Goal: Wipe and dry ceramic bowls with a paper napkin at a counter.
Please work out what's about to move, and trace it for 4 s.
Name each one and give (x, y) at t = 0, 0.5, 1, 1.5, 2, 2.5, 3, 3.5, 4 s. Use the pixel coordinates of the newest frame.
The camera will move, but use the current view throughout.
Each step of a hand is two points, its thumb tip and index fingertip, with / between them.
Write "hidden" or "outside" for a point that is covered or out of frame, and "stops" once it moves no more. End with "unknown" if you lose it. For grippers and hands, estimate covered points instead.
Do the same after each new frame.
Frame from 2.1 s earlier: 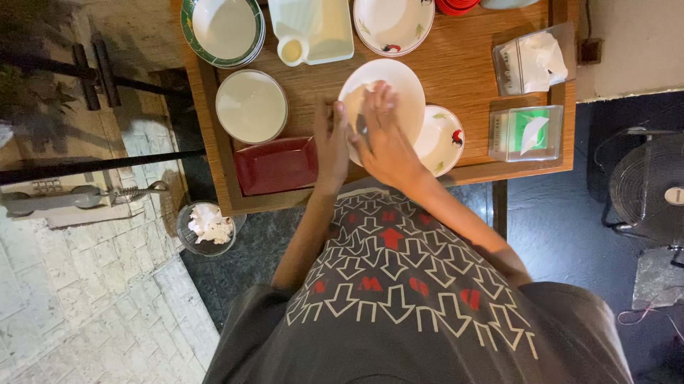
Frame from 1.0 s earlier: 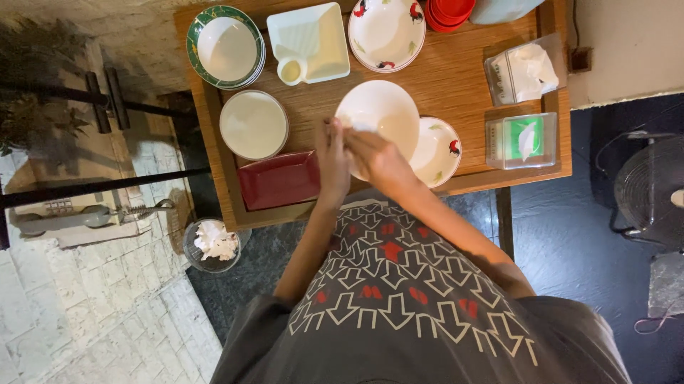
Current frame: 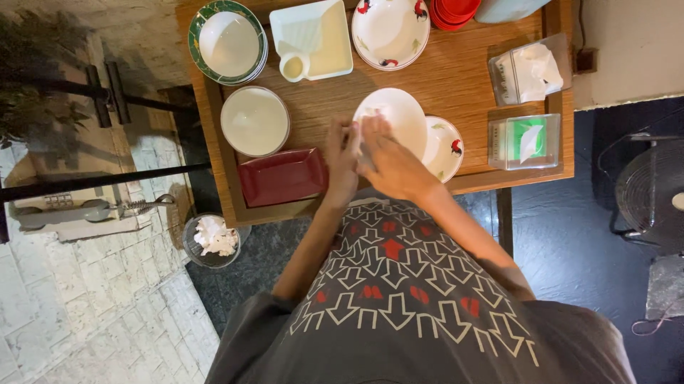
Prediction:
plain white ceramic bowl: (390, 132) (387, 120) (369, 118) (365, 113) (357, 114) (349, 118) (353, 118) (363, 120) (363, 120)
white paper napkin: (373, 114) (369, 101) (362, 103) (363, 95) (364, 100) (359, 118) (365, 119) (374, 121) (369, 136)
left hand: (357, 121)/(360, 123) (337, 112)/(341, 103) (333, 119)/(322, 99) (315, 120)/(319, 98) (309, 112)/(314, 94) (298, 115)/(313, 104) (301, 113)/(318, 108) (316, 116)/(323, 100) (322, 114)/(326, 99)
right hand: (354, 169)/(364, 122) (345, 168)/(358, 108) (341, 163)/(362, 108) (333, 163)/(355, 103) (338, 163)/(356, 109) (332, 191)/(348, 134) (338, 189)/(356, 132) (351, 183)/(372, 129) (353, 197)/(352, 148)

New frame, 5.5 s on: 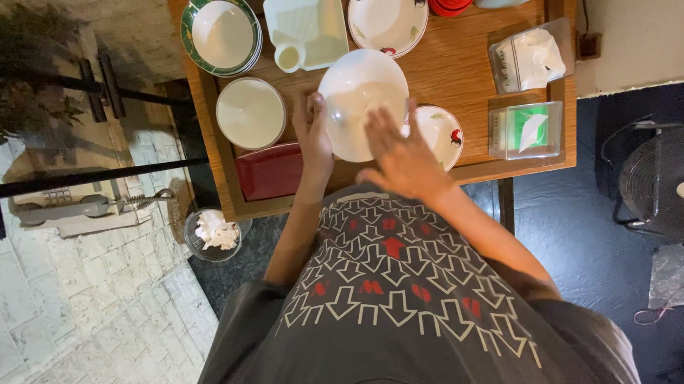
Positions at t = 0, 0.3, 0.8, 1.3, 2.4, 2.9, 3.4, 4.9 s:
plain white ceramic bowl: (362, 106) (374, 120) (302, 165) (307, 230) (401, 276) (412, 289) (419, 320) (412, 349)
white paper napkin: (373, 109) (347, 113) (285, 170) (315, 244) (399, 281) (415, 306) (401, 346) (428, 349)
left hand: (311, 100)/(324, 90) (327, 115)/(339, 111) (251, 196)/(273, 181) (287, 279)/(293, 263) (402, 321)/(394, 306) (412, 331)/(409, 316) (416, 365)/(412, 342) outside/(414, 376)
right hand: (351, 181)/(365, 123) (340, 194)/(329, 135) (323, 239)/(287, 192) (375, 262)/(329, 256) (458, 279)/(414, 285) (433, 309)/(424, 314) (408, 336)/(406, 348) (493, 352)/(444, 356)

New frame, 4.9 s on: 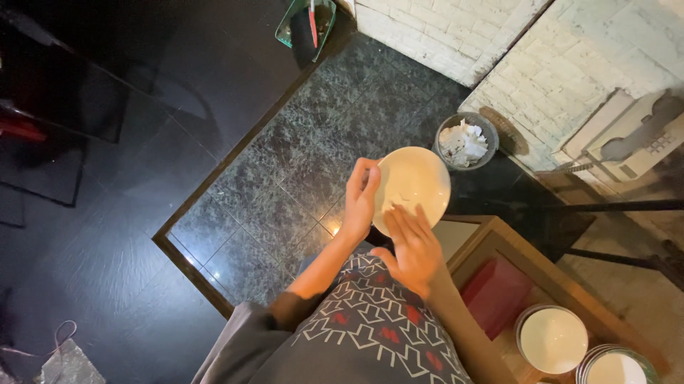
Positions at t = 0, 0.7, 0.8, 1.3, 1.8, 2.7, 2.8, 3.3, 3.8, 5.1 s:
plain white ceramic bowl: (410, 192) (422, 205) (426, 206) (427, 211) (428, 211) (433, 216) (433, 215) (429, 215) (421, 212) (409, 203)
white paper napkin: (402, 205) (421, 184) (413, 189) (405, 194) (409, 191) (422, 192) (411, 201) (409, 199) (401, 194) (404, 206)
left hand: (373, 170)/(382, 175) (393, 181)/(400, 190) (399, 179)/(405, 189) (395, 184)/(403, 190) (400, 184)/(405, 195) (407, 191)/(414, 198) (402, 186)/(408, 197) (398, 186)/(408, 195) (389, 184)/(398, 191) (378, 180)/(387, 185)
right hand: (366, 253)/(384, 212) (392, 225)/(412, 185) (395, 223)/(403, 186) (383, 231)/(393, 190) (390, 224)/(396, 188) (390, 233)/(408, 190) (380, 244)/(390, 197) (372, 235)/(386, 200) (367, 236)/(384, 193) (368, 245)/(393, 205)

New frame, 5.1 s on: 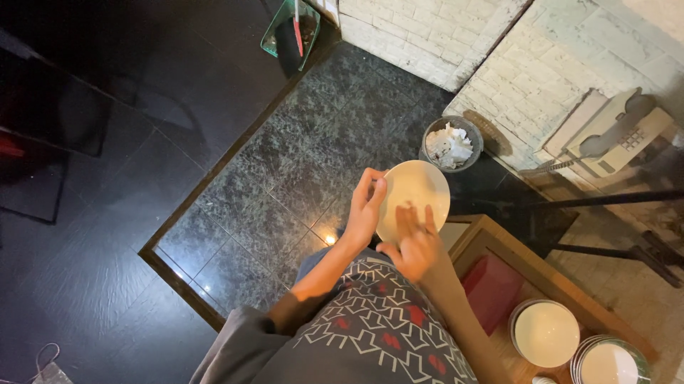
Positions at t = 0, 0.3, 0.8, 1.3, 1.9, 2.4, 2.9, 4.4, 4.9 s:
white paper napkin: (407, 206) (399, 201) (396, 190) (402, 194) (387, 201) (393, 193) (396, 199) (380, 213) (381, 216)
left hand: (381, 181)/(389, 186) (385, 182)/(396, 189) (380, 180)/(389, 189) (373, 178)/(382, 182) (362, 181)/(374, 183) (375, 188)/(386, 190) (379, 193)/(390, 194) (365, 190)/(376, 191) (366, 196)/(376, 197)
right hand: (372, 247)/(396, 206) (365, 251)/(377, 196) (368, 238)/(383, 191) (391, 208)/(392, 193) (384, 208)/(377, 203) (393, 202)/(388, 200) (393, 208)/(403, 183) (379, 219)/(376, 221) (381, 225)/(374, 222)

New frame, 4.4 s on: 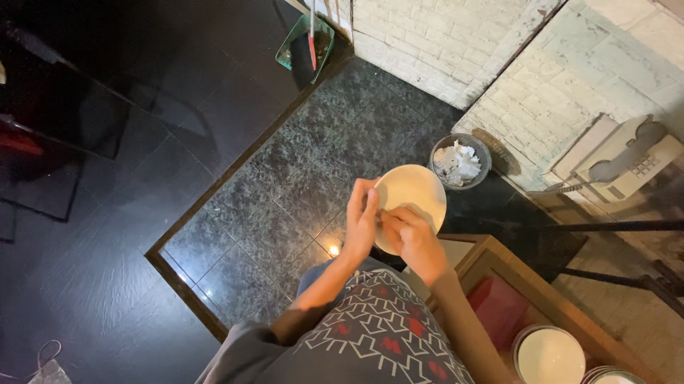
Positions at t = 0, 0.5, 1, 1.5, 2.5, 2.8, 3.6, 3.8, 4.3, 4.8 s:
plain white ceramic bowl: (408, 209) (408, 211) (406, 212) (412, 216) (409, 224) (410, 224) (410, 224) (418, 230) stops
white paper napkin: (385, 215) (386, 218) (396, 220) (409, 209) (402, 205) (404, 203) (405, 224) (406, 208) (403, 213) (399, 214)
left hand: (370, 193)/(381, 194) (370, 198)/(380, 200) (371, 199)/(378, 200) (382, 198)/(390, 197) (381, 198)/(392, 201) (385, 195)/(395, 200) (385, 197)/(394, 202) (394, 202)/(401, 209) (392, 206)/(399, 212) (387, 208)/(395, 211)
right hand: (384, 221)/(380, 223) (385, 227)/(378, 224) (393, 224)/(390, 226) (408, 215)/(403, 213) (400, 210)/(395, 206) (404, 209)/(401, 205) (403, 228)/(396, 224) (404, 212)/(397, 212) (400, 217)/(395, 215) (398, 219)/(390, 217)

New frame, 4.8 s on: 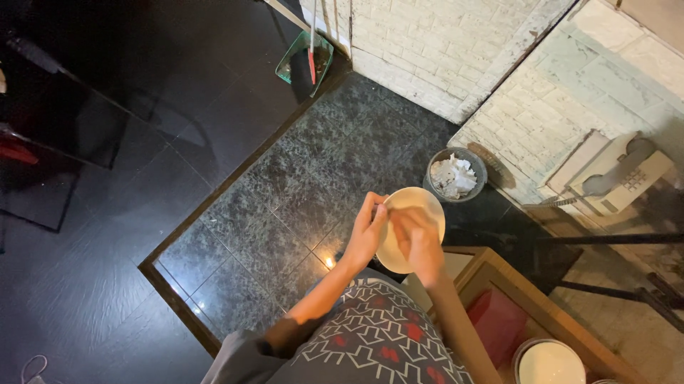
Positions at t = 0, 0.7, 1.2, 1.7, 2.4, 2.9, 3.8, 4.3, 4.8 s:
plain white ceramic bowl: (409, 229) (405, 223) (410, 227) (414, 230) (423, 238) (433, 231) (523, 183) (495, 173) (466, 184)
white paper napkin: (394, 212) (393, 232) (395, 235) (397, 236) (411, 221) (415, 216) (491, 162) (487, 157) (480, 171)
left hand: (383, 207)/(391, 209) (373, 205)/(382, 206) (377, 206)/(387, 211) (383, 207)/(392, 215) (395, 209)/(405, 215) (404, 201)/(412, 206) (520, 130)/(517, 148) (516, 125)/(510, 139) (503, 143)/(506, 159)
right hand: (394, 218)/(386, 215) (394, 235)/(387, 238) (393, 235)/(389, 234) (394, 239)/(390, 238) (410, 221)/(406, 223) (412, 221)/(407, 221) (483, 164)/(492, 155) (468, 146)/(481, 146) (462, 157)/(465, 153)

